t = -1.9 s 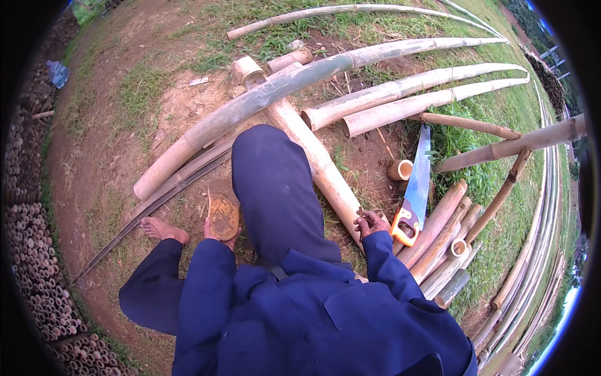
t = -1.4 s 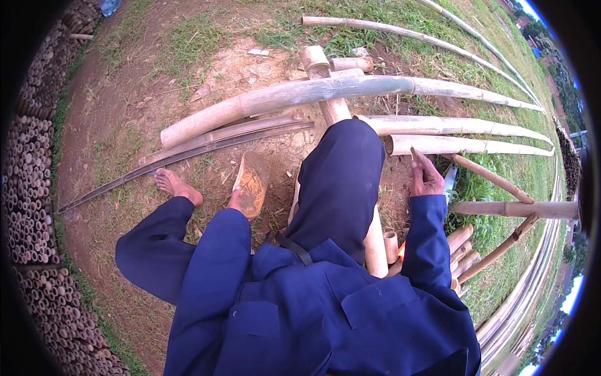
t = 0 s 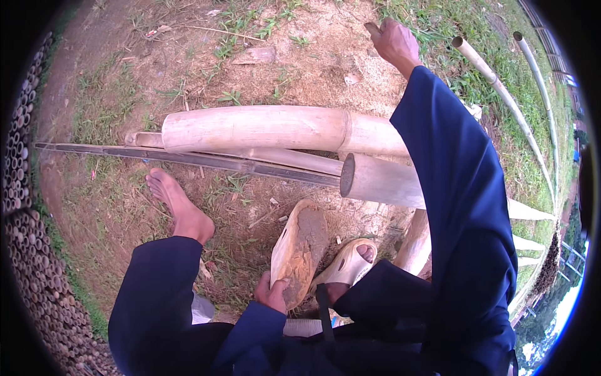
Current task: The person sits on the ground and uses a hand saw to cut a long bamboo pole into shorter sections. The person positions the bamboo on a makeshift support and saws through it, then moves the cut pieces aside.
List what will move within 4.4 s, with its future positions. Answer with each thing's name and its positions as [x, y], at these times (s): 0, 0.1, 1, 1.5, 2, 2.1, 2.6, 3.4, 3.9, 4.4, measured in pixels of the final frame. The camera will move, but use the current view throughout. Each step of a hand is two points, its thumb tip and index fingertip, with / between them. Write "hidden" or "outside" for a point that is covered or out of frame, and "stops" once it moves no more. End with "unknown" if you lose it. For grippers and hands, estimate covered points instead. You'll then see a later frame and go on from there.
cream slide sandal with muddy sole: [299, 254] [299, 250] [307, 237] [308, 242] [306, 240] [309, 250] [310, 232] [318, 260] [311, 259] [311, 250]
small bamboo scraping stick: [372, 29] [370, 37] [317, 268] [325, 262] [325, 245] [324, 233] [310, 257] [333, 206] [328, 233] [325, 253]
left hand: [284, 281]/[284, 274] [286, 274]/[285, 268] [299, 249]/[284, 249] [305, 251]/[293, 259] [306, 254]/[293, 257] [310, 260]/[296, 264] [303, 251]/[290, 257] [317, 270]/[296, 270] [314, 269]/[296, 266] [317, 265]/[303, 256]
right hand: [365, 23]/[385, 32] [367, 33]/[383, 37] [321, 274]/[325, 260] [326, 270]/[334, 257] [324, 255]/[331, 244] [322, 240]/[328, 231] [308, 262]/[317, 248] [332, 213]/[339, 204] [327, 243]/[337, 230] [326, 268]/[329, 254]

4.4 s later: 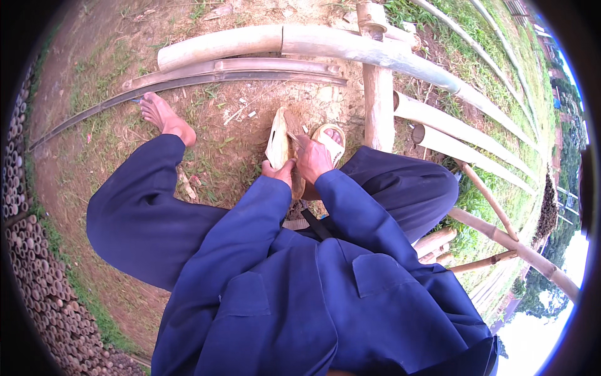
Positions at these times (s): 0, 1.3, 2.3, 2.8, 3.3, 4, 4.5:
cream slide sandal with muddy sole: [283, 148] [273, 142] [288, 153] [276, 146] [271, 141] [274, 149] [269, 146]
small bamboo scraping stick: [293, 137] [285, 123] [296, 111] [288, 143] [281, 130] [288, 123] [271, 121]
left hand: [291, 158]/[279, 160] [286, 140]/[272, 135] [289, 157]/[286, 153] [273, 151]/[273, 152] [281, 156]/[276, 151] [281, 159]/[277, 158] [283, 159]/[277, 161]
right hand: [297, 151]/[297, 139] [287, 126]/[289, 123] [299, 112]/[302, 113] [291, 146]/[295, 146] [288, 140]/[291, 137] [290, 123]/[291, 121] [272, 122]/[274, 117]

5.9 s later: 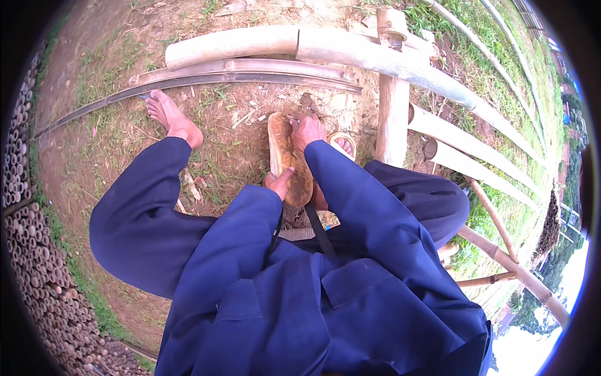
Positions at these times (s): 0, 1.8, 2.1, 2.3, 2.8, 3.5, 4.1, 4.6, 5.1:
cream slide sandal with muddy sole: [288, 158] [273, 155] [237, 152] [247, 148] stops
cream slide sandal with muddy sole: [342, 148] [342, 148] [342, 148] [342, 148] [342, 148] [342, 148] [342, 148] [316, 171] [315, 159]
small bamboo scraping stick: [293, 120] [303, 108] [317, 101] [368, 80] [356, 82] [405, 102] [421, 110] [492, 134] [459, 136]
left hand: [291, 169]/[281, 174] [276, 165]/[260, 168] [266, 172]/[244, 155] [275, 171]/[258, 157] [281, 146]/[270, 134] [302, 141]/[293, 135] [295, 134]/[284, 128] [317, 148]/[309, 147] [321, 157]/[314, 155]
right hand: [292, 122]/[296, 120] [302, 108]/[303, 107] [320, 108]/[317, 94] [373, 92]/[369, 82] [367, 97]/[368, 86] [397, 106]/[401, 99] [411, 123]/[408, 114] [474, 137]/[473, 120] [440, 134]/[438, 121]

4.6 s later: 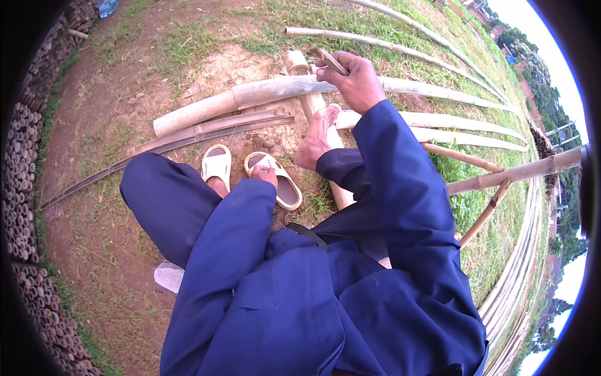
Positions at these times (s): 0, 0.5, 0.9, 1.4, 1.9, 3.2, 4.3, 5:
cream slide sandal with muddy sole: [274, 180] [277, 176] [275, 160] [254, 151] [252, 147] [235, 148] [237, 142] [239, 144]
small bamboo scraping stick: [332, 63] [332, 86] [316, 138] [294, 161] [282, 168] [263, 173] [262, 174] [253, 164]
left hand: [273, 168]/[268, 171] [284, 181]/[279, 184] [267, 172]/[272, 175] [237, 165]/[248, 176] [269, 178]/[256, 175] [253, 181]/[247, 178] [258, 181]/[254, 175] [252, 183]/[246, 177]
right hand: [319, 72]/[319, 67] [316, 91]/[316, 88] [308, 143]/[309, 145] [289, 166]/[294, 167] [275, 175]/[275, 177] [259, 175]/[258, 172] [264, 174]/[263, 174] [255, 164]/[257, 166]

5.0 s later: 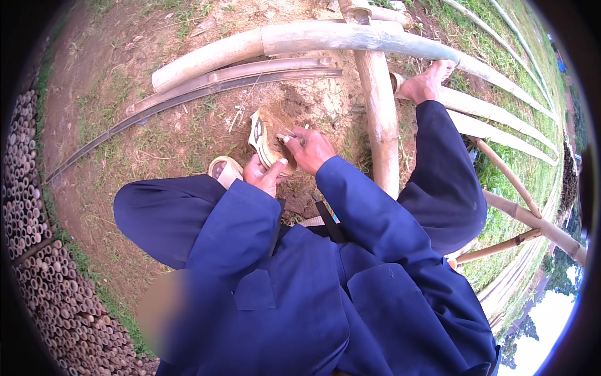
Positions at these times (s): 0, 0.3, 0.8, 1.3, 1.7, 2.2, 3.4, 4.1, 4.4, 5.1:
cream slide sandal with muddy sole: [271, 139] [268, 144] [261, 141] [274, 138] [278, 139] [270, 142] [270, 154] [267, 150] stops
small bamboo scraping stick: [285, 137] [291, 158] [273, 152] [280, 138] [290, 141] [285, 124] [286, 127] [278, 148] [290, 134] [279, 148]
left hand: [282, 161]/[274, 149] [278, 163]/[268, 148] [266, 164]/[258, 152] [277, 155]/[272, 149] [284, 159]/[277, 150] [277, 159]/[269, 148] [275, 173]/[264, 155] [267, 170]/[259, 154] stops
right hand: [287, 140]/[289, 138] [288, 159]/[290, 157] [272, 152]/[274, 147] [277, 141]/[281, 135] [282, 144]/[287, 139] [282, 121]/[286, 121] [284, 131]/[286, 130] [279, 153]/[281, 148] [289, 136]/[290, 133] [278, 151]/[280, 147]

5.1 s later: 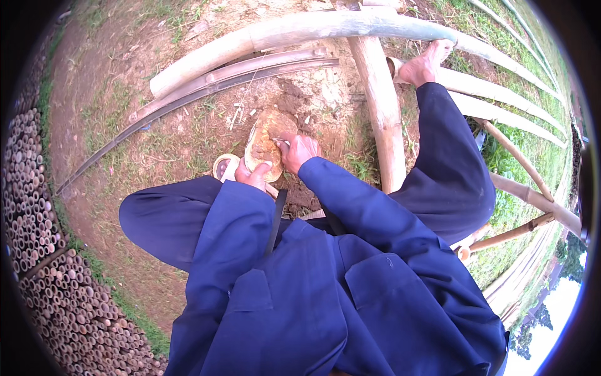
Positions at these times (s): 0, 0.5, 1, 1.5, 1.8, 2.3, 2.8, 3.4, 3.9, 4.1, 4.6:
cream slide sandal with muddy sole: [269, 144] [269, 146] [273, 140] [274, 144] [276, 140] [284, 152] [285, 154] [260, 121] [268, 128] [273, 125] [281, 134]
small bamboo scraping stick: [281, 141] [286, 139] [280, 159] [269, 125] [292, 166] [296, 138] [293, 152] [284, 132] [289, 145] [296, 141] [297, 117]
left hand: [268, 163]/[257, 146] [268, 164]/[255, 147] [269, 166]/[264, 143] [281, 169]/[273, 144] [275, 168]/[268, 145] [274, 160]/[277, 149] [276, 135]/[266, 132] [254, 129]/[251, 124] [258, 126]/[261, 128] [268, 123]/[270, 124] [280, 132]/[280, 129]
right hand: [280, 144]/[282, 140] [282, 138]/[285, 136] [277, 161]/[276, 158] [267, 129]/[270, 127] [287, 163]/[288, 162] [291, 137]/[293, 135] [292, 152]/[298, 149] [280, 132]/[278, 126] [285, 146]/[282, 141] [291, 142]/[288, 137] [297, 117]/[298, 116]

